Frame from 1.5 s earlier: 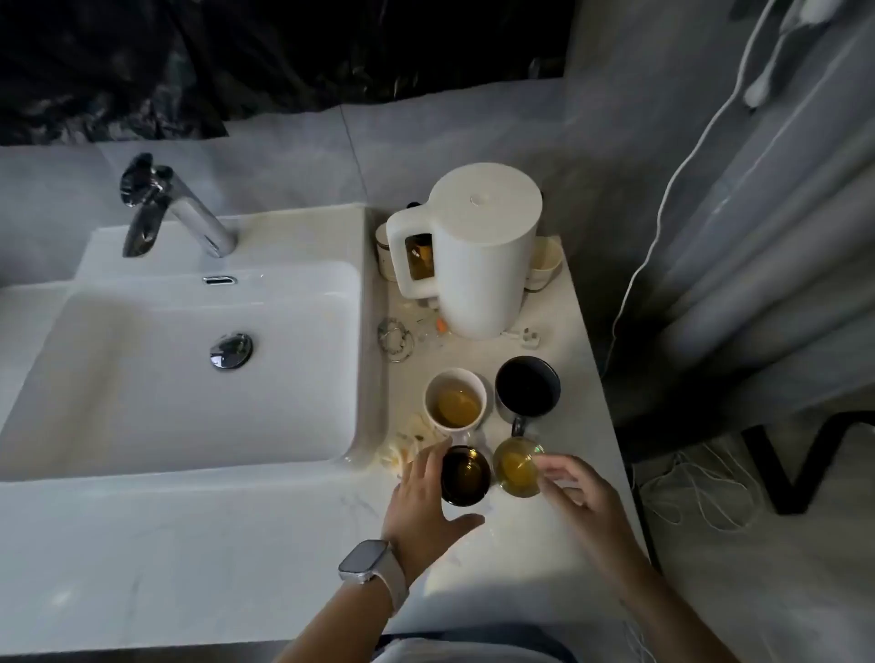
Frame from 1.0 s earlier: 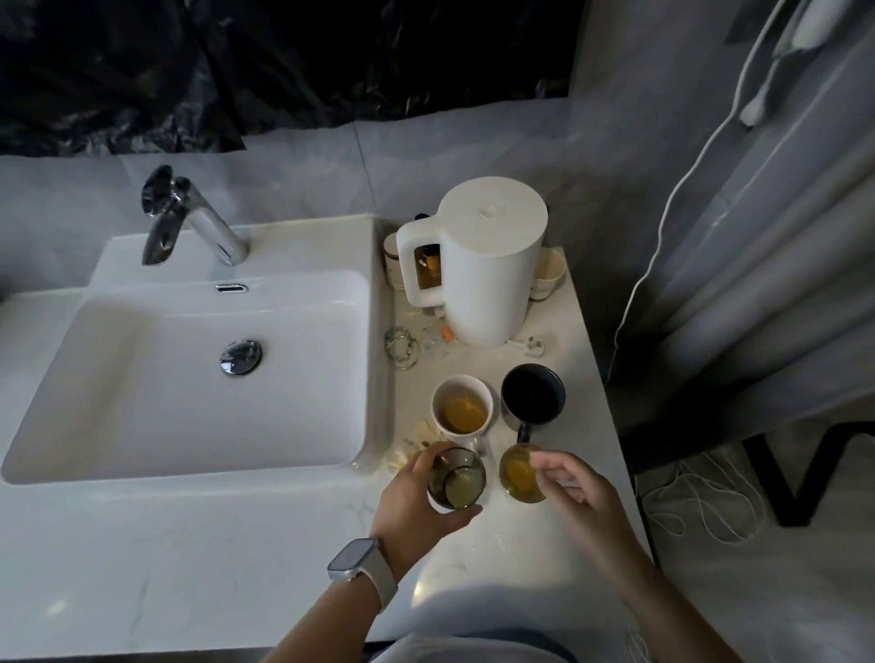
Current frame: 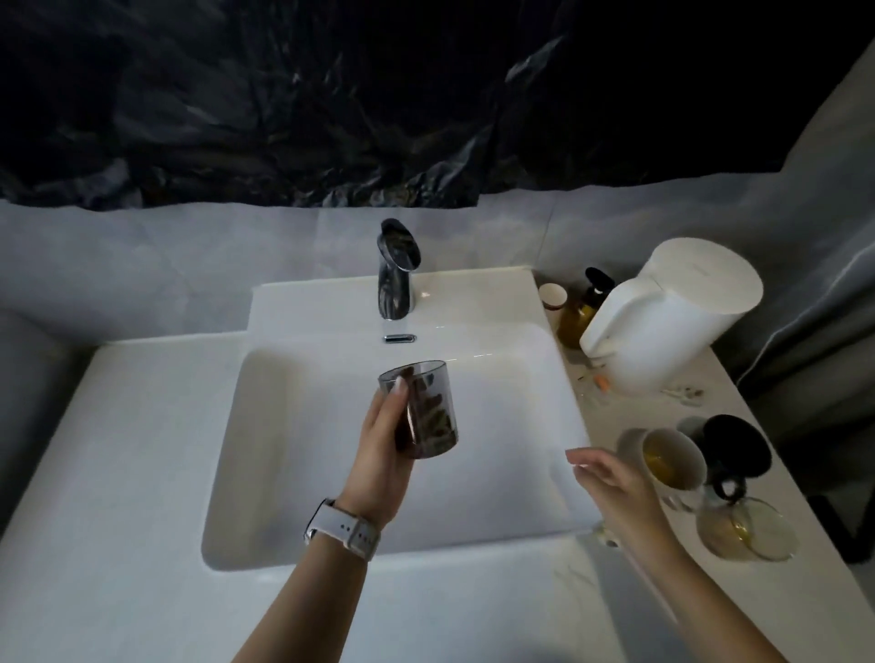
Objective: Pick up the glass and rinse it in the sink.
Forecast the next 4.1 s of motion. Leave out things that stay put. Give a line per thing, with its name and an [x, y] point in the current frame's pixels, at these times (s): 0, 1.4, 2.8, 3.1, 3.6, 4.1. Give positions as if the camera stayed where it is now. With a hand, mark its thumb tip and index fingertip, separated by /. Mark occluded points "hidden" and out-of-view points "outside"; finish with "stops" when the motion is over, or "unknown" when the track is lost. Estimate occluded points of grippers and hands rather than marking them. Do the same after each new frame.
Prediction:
smoky gray drinking glass: [420, 409] [380, 371] [395, 381] [395, 374] [393, 376] [399, 370]
cream patterned dishcloth: [606, 535] hidden [608, 438] [478, 383] [434, 406] [453, 400]
left hand: [411, 379]/[424, 377] [402, 398]/[375, 351] [421, 392]/[390, 359] [420, 396]/[390, 353] [368, 362]/[376, 350] [367, 353]/[393, 360]
right hand: [578, 473]/[566, 459] [409, 232]/[404, 252] [597, 435]/[599, 411] [455, 366]/[456, 369] [422, 377]/[429, 390] [433, 363]/[438, 386]

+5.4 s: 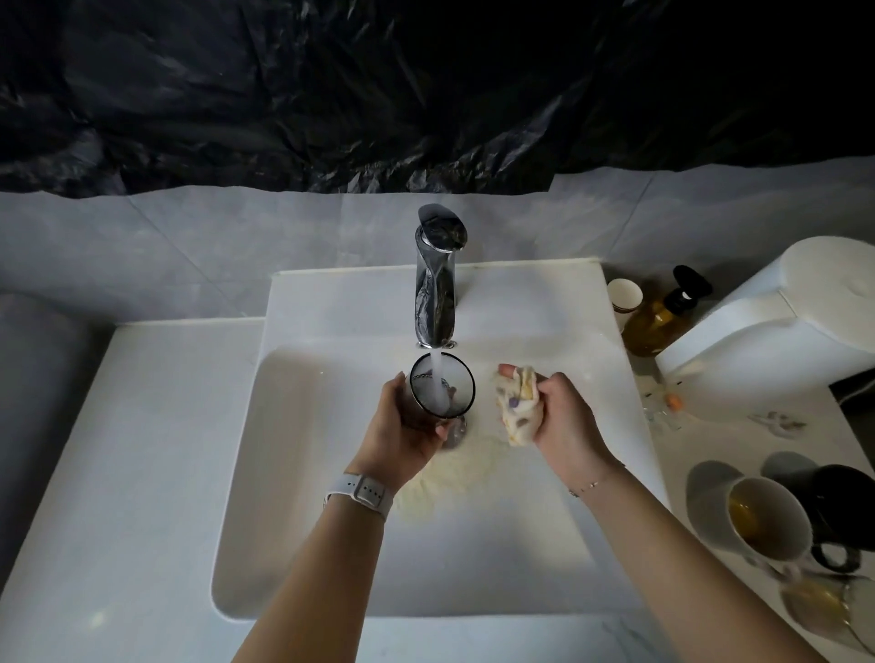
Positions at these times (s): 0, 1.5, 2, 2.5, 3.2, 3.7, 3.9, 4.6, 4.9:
cream patterned dishcloth: [520, 405] hidden [500, 378] [475, 382] [456, 400] [458, 399] [491, 395] hidden hidden
left hand: [414, 377]/[444, 382] [413, 378]/[437, 392] [407, 375]/[431, 382] [408, 376]/[434, 378] [406, 363]/[426, 379] [406, 366]/[429, 382] [394, 371]/[410, 384] [403, 367]/[418, 379] [401, 364]/[414, 379]
right hand: [526, 386]/[497, 369] [464, 423]/[432, 411] [508, 373]/[490, 360] [469, 398]/[458, 364] [434, 395]/[418, 392] [466, 410]/[441, 392] [493, 388]/[480, 373] [445, 366]/[438, 363] [445, 381]/[424, 372]

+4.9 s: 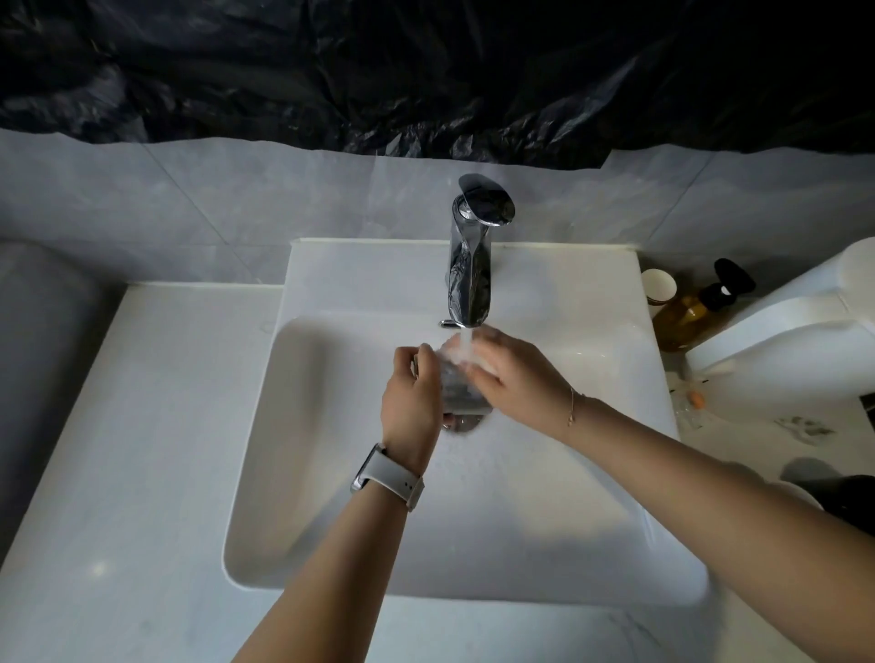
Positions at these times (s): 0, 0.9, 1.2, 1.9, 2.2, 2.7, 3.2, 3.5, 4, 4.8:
smoky gray drinking glass: [461, 383] [449, 379] [436, 363] [434, 396] [440, 380] [368, 386] [363, 391] [383, 391] [398, 387] [461, 381]
cream patterned dishcloth: hidden [486, 357] [484, 389] [522, 402] [501, 404] [425, 393] [426, 397] [450, 404] [471, 386] [480, 404]
left hand: [427, 343]/[439, 359] [429, 345]/[469, 372] [414, 335]/[436, 360] [402, 370]/[429, 388] [407, 353]/[433, 370] [336, 363]/[365, 377] [333, 370]/[359, 382] [355, 369]/[382, 383] [369, 364]/[391, 380] [429, 344]/[447, 355]
right hand: [471, 363]/[449, 353] [470, 356]/[487, 363] [468, 367]/[479, 396] [524, 404]/[538, 383] [517, 399]/[521, 399] [457, 360]/[457, 358] [443, 391]/[437, 384] [453, 380]/[471, 401] [505, 343]/[493, 345] [456, 387]/[456, 396]

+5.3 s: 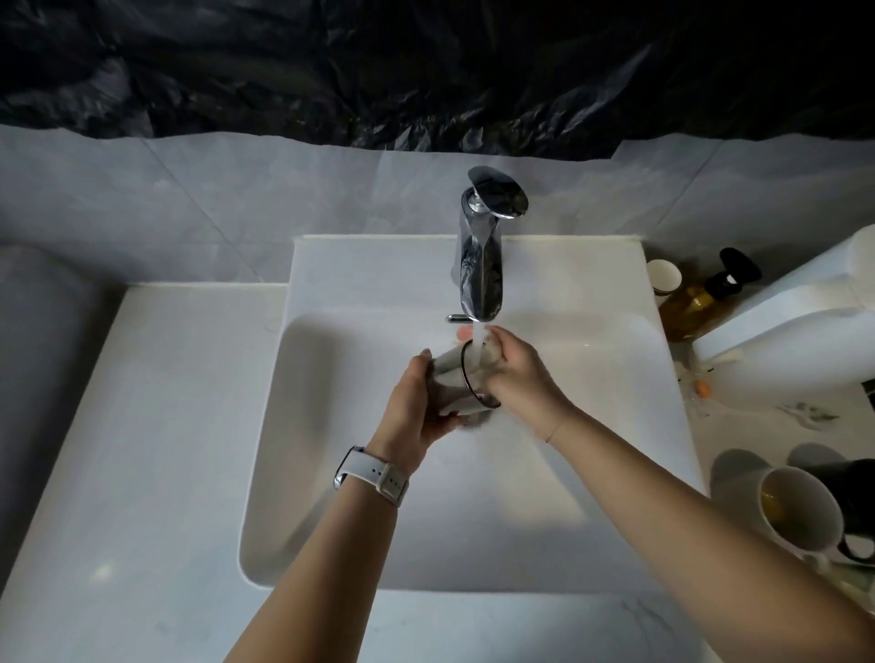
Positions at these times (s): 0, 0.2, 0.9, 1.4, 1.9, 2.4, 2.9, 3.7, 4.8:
cream patterned dishcloth: [480, 370] [479, 397] [493, 382] [475, 378] [459, 369] [469, 372] [479, 374] [509, 332] [499, 378]
left hand: [435, 353]/[464, 373] [423, 357]/[456, 372] [436, 357]/[456, 369] [432, 341]/[456, 352] [437, 343]/[467, 357] [471, 376]/[460, 351] [436, 394]/[438, 362] [474, 378]/[455, 362] [439, 364]/[487, 376]
right hand: [476, 379]/[460, 336] [478, 369]/[462, 365] [474, 388]/[466, 381] [467, 383]/[456, 374] [465, 346]/[481, 362] [486, 359]/[488, 373] [473, 395]/[461, 398] [497, 328]/[493, 323] [486, 382]/[472, 361]

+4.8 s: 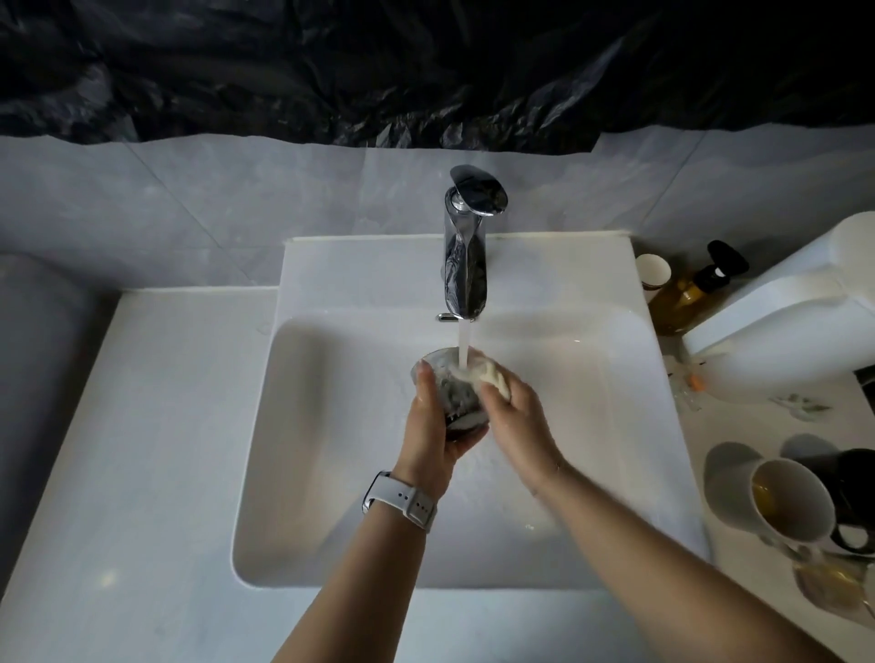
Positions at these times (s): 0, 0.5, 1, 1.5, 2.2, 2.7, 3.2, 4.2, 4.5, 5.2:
smoky gray drinking glass: [454, 391] [467, 390] [451, 364] [455, 392] [452, 362] [464, 358] [446, 366] [464, 372] [452, 361] [466, 365]
cream patterned dishcloth: [488, 376] [502, 365] [486, 351] [458, 370] [501, 369] [515, 342] [477, 379] [484, 392] [486, 396] [549, 362]
left hand: [428, 363]/[477, 374] [431, 360]/[479, 364] [420, 325]/[468, 338] [430, 347]/[474, 357] [418, 335]/[485, 343] [433, 351]/[448, 353] [413, 370]/[423, 373] [429, 349]/[462, 372] [440, 403]/[431, 334] [481, 403]/[460, 342]
right hand: [475, 380]/[461, 359] [487, 360]/[483, 343] [477, 360]/[469, 321] [478, 386]/[457, 351] [477, 380]/[482, 351] [502, 338]/[494, 320] [474, 381]/[465, 341] [472, 345]/[461, 350] [475, 339]/[448, 364] [566, 343]/[530, 336]

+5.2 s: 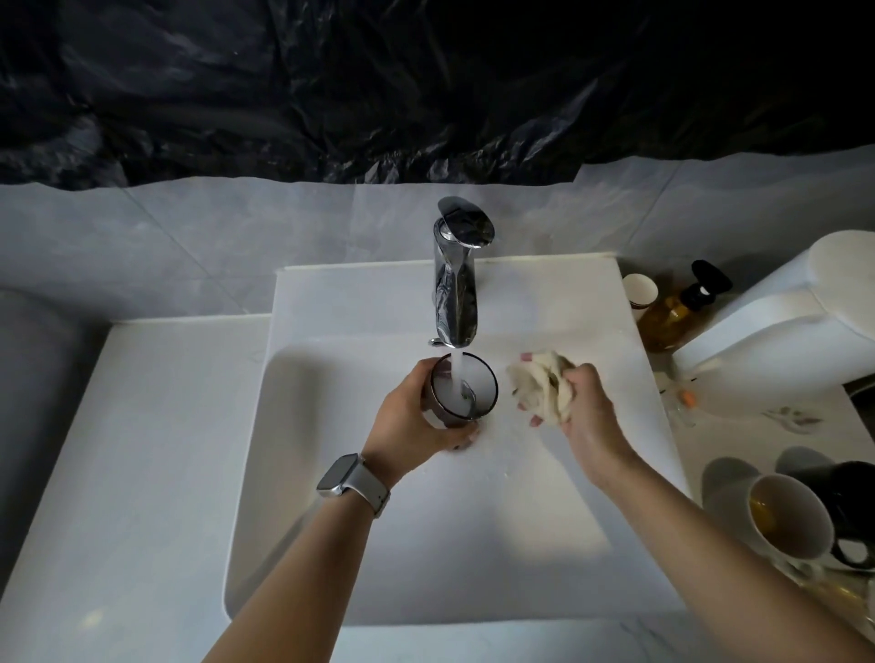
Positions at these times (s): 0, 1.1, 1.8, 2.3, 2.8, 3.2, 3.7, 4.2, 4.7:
smoky gray drinking glass: [459, 391] [446, 413] [459, 416] [439, 413] [436, 426] [400, 442] [321, 308] [396, 387] [373, 382]
cream patterned dishcloth: [541, 385] [474, 428] [496, 415] [513, 405] [476, 404] [463, 417] [447, 380] [467, 419] [482, 424]
left hand: [475, 428]/[452, 367] [418, 369]/[441, 390] [434, 360]/[465, 402] [406, 390]/[435, 410] [407, 400]/[436, 416] [433, 454]/[390, 416] [364, 321]/[304, 293] [403, 423]/[392, 351] [353, 389]/[379, 338]
right hand: [557, 366]/[522, 360] [465, 433]/[434, 419] [465, 426]/[450, 429] [504, 359]/[482, 379] [452, 403]/[479, 428] [439, 365]/[445, 374] [435, 339]/[441, 366] [458, 392]/[462, 403] [465, 388]/[462, 408]

